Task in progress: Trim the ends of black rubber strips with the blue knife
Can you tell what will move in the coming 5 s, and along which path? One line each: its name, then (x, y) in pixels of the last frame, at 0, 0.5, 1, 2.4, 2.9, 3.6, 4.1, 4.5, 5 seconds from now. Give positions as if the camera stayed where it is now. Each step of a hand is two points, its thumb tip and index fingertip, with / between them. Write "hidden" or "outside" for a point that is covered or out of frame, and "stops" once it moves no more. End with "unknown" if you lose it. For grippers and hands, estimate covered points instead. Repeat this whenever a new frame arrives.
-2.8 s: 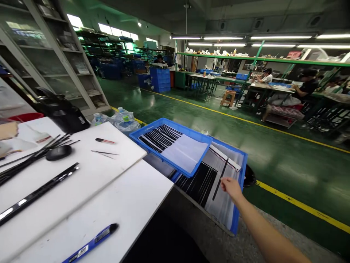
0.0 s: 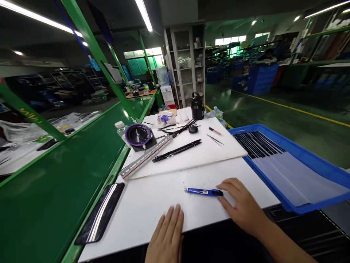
blue craft knife: (204, 192) (203, 189) (208, 189) (209, 183) (223, 170) (229, 173) (225, 175) (222, 181) (220, 182)
left hand: (176, 235)/(185, 215) (178, 233)/(176, 221) (181, 245)/(181, 235) unknown
right hand: (223, 197)/(219, 191) (212, 194)/(205, 186) (213, 193)/(208, 183) (215, 189)/(210, 181) (229, 178)/(224, 171) (232, 180)/(228, 173) (231, 183)/(225, 178) (231, 191)/(224, 185) (229, 194)/(222, 187)

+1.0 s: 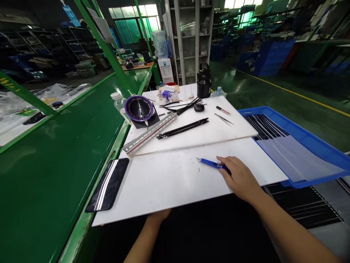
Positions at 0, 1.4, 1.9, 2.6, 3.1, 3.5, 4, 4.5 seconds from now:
blue craft knife: (213, 164) (215, 159) (231, 147) (237, 150) (232, 152) (231, 156) (228, 158) (231, 152)
right hand: (221, 167)/(216, 158) (224, 164)/(218, 157) (240, 154)/(233, 148) (243, 155)/(237, 150) (241, 159)/(234, 154) (243, 165)/(235, 160) (241, 168)/(232, 162) (244, 160)/(232, 162)

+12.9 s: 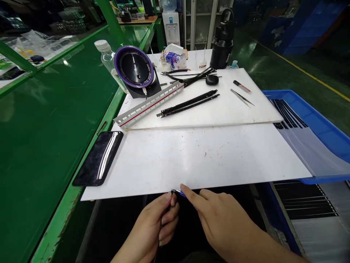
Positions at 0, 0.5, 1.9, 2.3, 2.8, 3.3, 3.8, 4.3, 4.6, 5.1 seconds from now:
blue craft knife: (182, 194) (181, 194) (197, 202) (184, 196) (200, 202) (184, 195) stops
black rubber strip: (159, 234) (161, 234) (160, 244) (156, 244) (157, 245) (154, 251) (155, 249) (157, 247) (160, 246) (161, 244)
right hand: (200, 208)/(180, 187) (201, 211)/(180, 188) (205, 217)/(182, 189) (200, 212)/(182, 189) (205, 215)/(183, 189) (202, 212)/(184, 188) (202, 214)/(182, 190) (201, 214)/(182, 189) (202, 212)/(182, 188) (202, 210)/(182, 188)

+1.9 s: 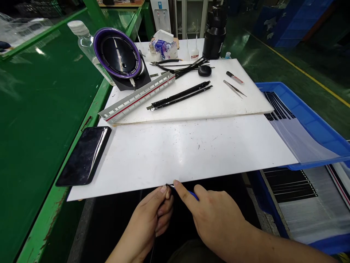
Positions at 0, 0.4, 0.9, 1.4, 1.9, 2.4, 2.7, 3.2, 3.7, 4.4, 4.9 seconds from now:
blue craft knife: (191, 194) (178, 189) (194, 194) (177, 188) (177, 189) (176, 188) (175, 188) (176, 188) (192, 193) (192, 193) (189, 183)
black rubber strip: (154, 237) (149, 238) (150, 239) (148, 245) (149, 242) (150, 241) (154, 239) (154, 237) (154, 239) (152, 240) (154, 227)
left hand: (168, 185)/(166, 204) (167, 185)/(165, 202) (169, 185)/(167, 202) (168, 186)/(165, 202) (169, 186)/(167, 202) (168, 185)/(166, 203) (167, 185)/(165, 203) (169, 186)/(167, 203) (170, 185)/(166, 203) (169, 185)/(167, 201) (160, 190)/(171, 200)
right hand: (199, 208)/(176, 182) (194, 203)/(175, 182) (199, 206)/(176, 182) (196, 203)/(177, 181) (196, 205)/(176, 183) (195, 205)/(175, 182) (196, 204)/(175, 181) (196, 201)/(175, 181) (199, 204)/(177, 181) (200, 206)/(176, 182) (208, 204)/(186, 176)

